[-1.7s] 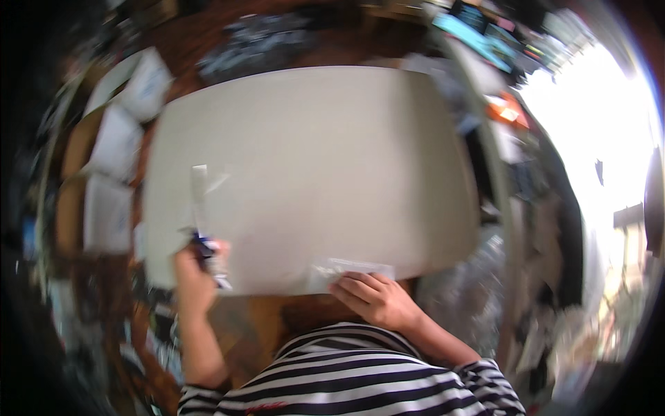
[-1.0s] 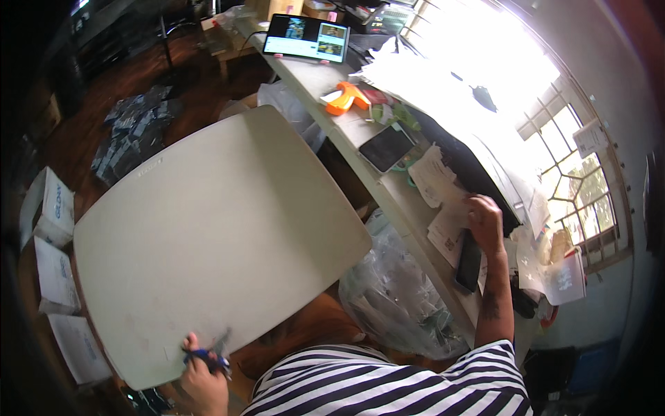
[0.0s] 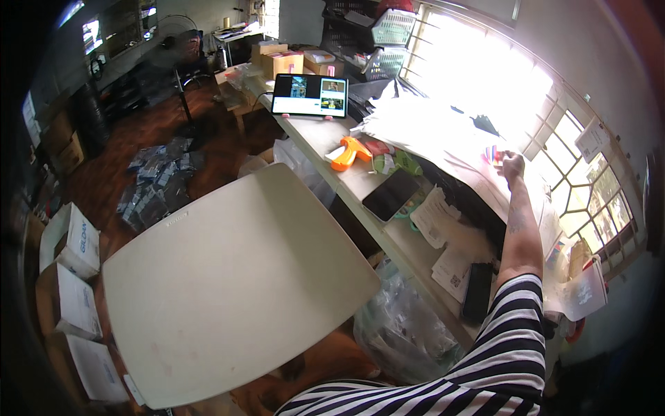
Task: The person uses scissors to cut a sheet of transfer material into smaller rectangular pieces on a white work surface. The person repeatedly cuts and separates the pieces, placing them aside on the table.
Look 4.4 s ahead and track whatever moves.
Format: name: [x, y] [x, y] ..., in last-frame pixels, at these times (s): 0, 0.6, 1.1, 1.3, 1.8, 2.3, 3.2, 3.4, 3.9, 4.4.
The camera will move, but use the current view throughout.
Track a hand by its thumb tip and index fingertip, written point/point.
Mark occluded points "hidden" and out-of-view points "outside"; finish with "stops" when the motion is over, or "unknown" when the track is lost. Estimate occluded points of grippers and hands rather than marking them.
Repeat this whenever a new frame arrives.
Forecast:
blue-handled scissors: hidden outside outside [258, 413] [260, 409] [264, 413] [261, 400] [256, 397] [241, 384] [241, 386]
long transfer sheet with blue and pink rectangles: [488, 156] [317, 215] [224, 311] [212, 317] [207, 334] stops
left hand: [239, 400]/[220, 392] [238, 410]/[224, 404] outside outside [273, 414]/outside outside [275, 404]/[280, 411] [268, 401]/[276, 410] [255, 387]/[261, 396] [254, 390]/[260, 398]
right hand: [502, 152]/[499, 150] [272, 247]/[268, 241] [206, 355]/[198, 343] [203, 342]/[193, 331] [263, 365]/[247, 352] [263, 361]/[245, 350] [270, 384]/[248, 367] [269, 380]/[247, 367] [268, 380]/[246, 368] [238, 351]/[226, 318]

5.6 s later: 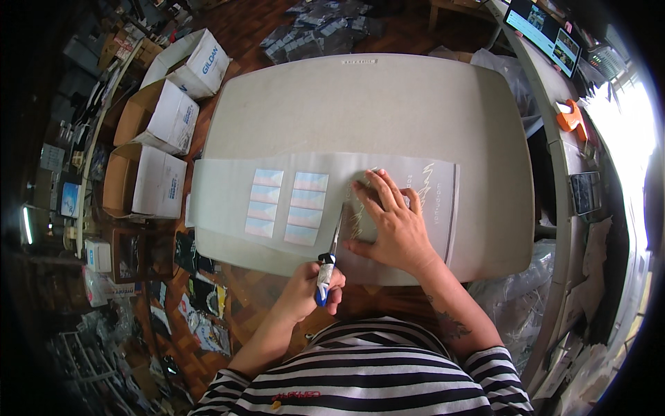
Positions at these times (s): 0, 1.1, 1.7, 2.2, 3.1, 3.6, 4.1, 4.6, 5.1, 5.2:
blue-handled scissors: [328, 262] [333, 203] [335, 296] [347, 298] [346, 273] [346, 234] [345, 209] [323, 283] [344, 301] [343, 301]
long transfer sheet with blue and pink rectangles: [317, 208] [306, 197] [271, 185] stops
transfer piece with gold lettering: hidden hidden [433, 205] [408, 205] [412, 208] [410, 206] [411, 206] [410, 199] [395, 206] [394, 206]
left hand: [341, 274]/[340, 287] [347, 215]/[348, 228] [344, 312]/[335, 317] [357, 312]/[348, 319] [357, 284]/[356, 297] [362, 245]/[364, 258] [362, 220]/[359, 232] [335, 291]/[333, 300] [350, 313]/[340, 316] [350, 312]/[344, 316]
right hand: [350, 244]/[360, 186] [362, 240]/[359, 189] [385, 265]/[391, 227] [385, 257]/[378, 225] [369, 288]/[361, 256] [367, 291]/[363, 264] [365, 287]/[363, 260] [396, 270]/[401, 239] [386, 277]/[392, 239] [387, 277]/[392, 239]

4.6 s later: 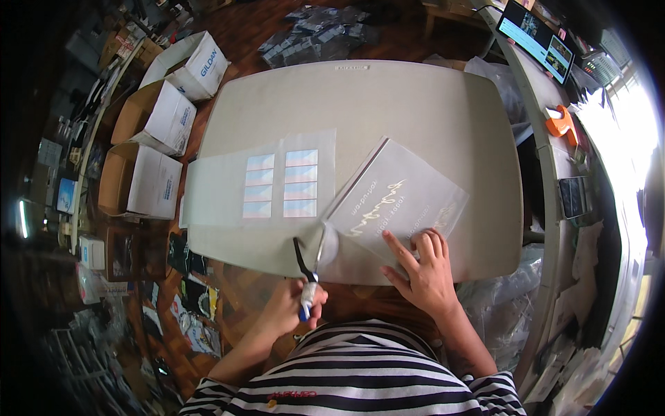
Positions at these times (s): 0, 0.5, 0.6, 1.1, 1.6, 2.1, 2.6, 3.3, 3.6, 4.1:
blue-handled scissors: [311, 283] [332, 302] [331, 302] [331, 302] [328, 286] [328, 267] [329, 249] [311, 280] [326, 298] [338, 302]
transfer piece with gold lettering: [397, 203] [382, 209] [381, 209] [384, 206] [384, 207] [385, 207] [390, 206] [396, 202] [383, 213] [379, 215]
narrow film offcut with dark stripe: hidden hidden hidden hidden hidden hidden [325, 202] [318, 232] [347, 275] [344, 272]
left hand: [322, 292]/[320, 300] [338, 314]/[328, 317] [338, 313]/[332, 317] [337, 312]/[336, 320] [337, 294]/[334, 303] [339, 273]/[338, 286] [343, 260]/[341, 269] [324, 287]/[322, 294] [331, 309]/[327, 312] [346, 313]/[339, 315]
right hand: [383, 272]/[388, 241] [373, 278]/[379, 241] [374, 278]/[379, 241] [341, 300]/[352, 251] [340, 296]/[349, 252] [347, 293]/[348, 253] [354, 295]/[350, 259] [389, 260]/[390, 240] [385, 257]/[388, 241] [377, 265]/[387, 239]

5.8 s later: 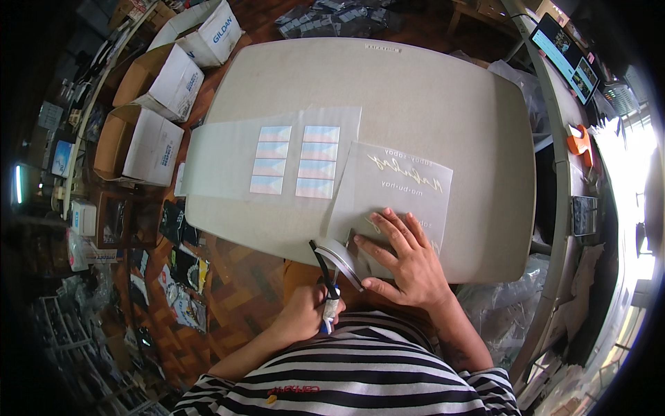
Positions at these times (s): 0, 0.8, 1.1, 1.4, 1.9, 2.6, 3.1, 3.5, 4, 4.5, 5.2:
blue-handled scissors: [332, 294] [343, 232] [344, 219] [350, 206] [352, 191] [290, 110] [309, 285] [328, 298] [350, 295] stops
transfer piece with gold lettering: [391, 203] [401, 200] [402, 199] [404, 198] [408, 194] [416, 190] [416, 193] [415, 189] [405, 199] stops
narrow film offcut with dark stripe: [339, 260] [328, 241] [324, 241] [326, 239] [328, 219] [335, 229] [335, 229] hidden hidden hidden hidden
left hand: [339, 301]/[337, 310] [351, 251]/[350, 257] [356, 237]/[354, 241] [360, 224]/[358, 232] [362, 206]/[359, 217] [276, 128]/[267, 126] [318, 306]/[323, 283] [338, 317]/[338, 313] [353, 314]/[352, 315] [355, 307]/[354, 306] [356, 303]/[350, 312]
right hand: [361, 282]/[363, 240] [365, 277]/[362, 246] [368, 277]/[363, 249] [370, 276]/[364, 248] [372, 271]/[365, 239] [420, 230]/[433, 203] [414, 239]/[413, 215] [401, 248]/[408, 224] [392, 253]/[397, 231] [394, 254]/[397, 231] [380, 268]/[384, 242]

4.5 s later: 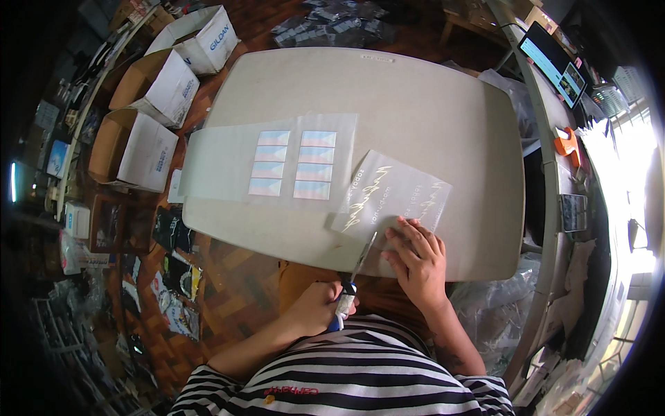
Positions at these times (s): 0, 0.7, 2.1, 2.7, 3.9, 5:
blue-handled scissors: [348, 291] [348, 292] [376, 216] [377, 273] [321, 301] [324, 301]
transfer piece with gold lettering: [397, 202] [394, 201] [420, 203] [464, 184] [465, 207] [465, 207]
small transfer piece with gold lettering: hidden hidden [367, 176] [367, 176] [389, 236] [379, 245]
left hand: [352, 308]/[351, 307] [353, 304]/[347, 313] [388, 232]/[384, 244] [382, 291]/[381, 297] [326, 313]/[323, 322] [330, 318]/[330, 316]
right hand: [388, 255]/[391, 233] [375, 269]/[378, 244] [376, 271]/[381, 253] [436, 204]/[443, 198] [366, 275]/[365, 244] [358, 276]/[358, 251]

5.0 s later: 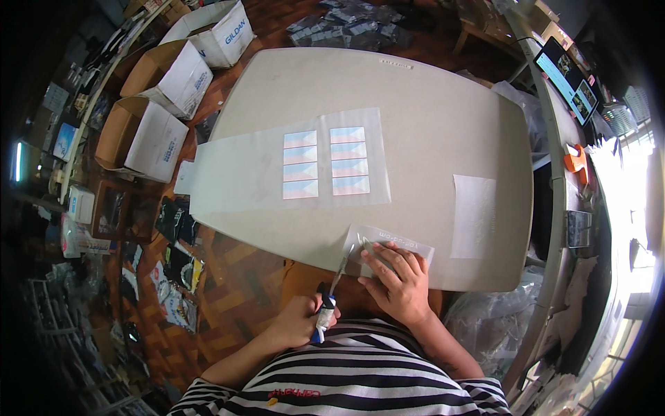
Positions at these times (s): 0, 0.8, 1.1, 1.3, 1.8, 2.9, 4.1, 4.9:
blue-handled scissors: [328, 303] [328, 304] [331, 290] [335, 264] [351, 264] [317, 299] [325, 312] [346, 298]
transfer piece with gold lettering: [474, 217] [474, 217] [474, 217] [474, 217] [474, 217] [402, 227] [416, 224] [413, 216]
small transfer piece with gold lettering: [389, 250] [390, 250] [387, 250] [396, 254] [597, 292] hidden hidden hidden
left hand: [334, 320]/[334, 317] [333, 316]/[329, 321] [338, 302]/[335, 312] [343, 285]/[341, 290] [348, 295]/[349, 292] [328, 317]/[314, 313] [333, 329]/[322, 327] [347, 308]/[343, 315]
right hand: [365, 279]/[367, 255] [360, 284]/[358, 260] [363, 284]/[355, 262] [370, 286]/[359, 263] [590, 312]/[597, 300] [406, 276]/[398, 256] [394, 272]/[412, 235] [398, 259]/[411, 228]

